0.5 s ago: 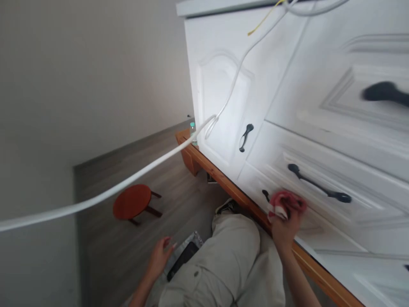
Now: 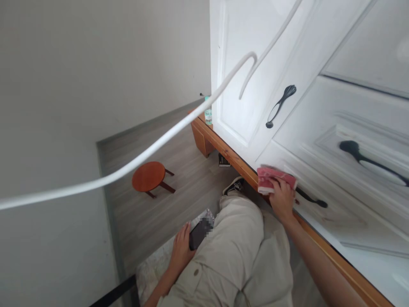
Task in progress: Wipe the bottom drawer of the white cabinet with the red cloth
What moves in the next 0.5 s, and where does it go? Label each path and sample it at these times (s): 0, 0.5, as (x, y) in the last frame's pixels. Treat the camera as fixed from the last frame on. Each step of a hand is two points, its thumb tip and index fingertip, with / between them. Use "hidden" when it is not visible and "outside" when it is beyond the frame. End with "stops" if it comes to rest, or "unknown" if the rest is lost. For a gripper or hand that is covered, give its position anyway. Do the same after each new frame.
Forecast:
red cloth: (275, 180) (336, 233)
black smartphone: (200, 233) (196, 225)
right hand: (275, 192)/(270, 180) (329, 240)/(330, 230)

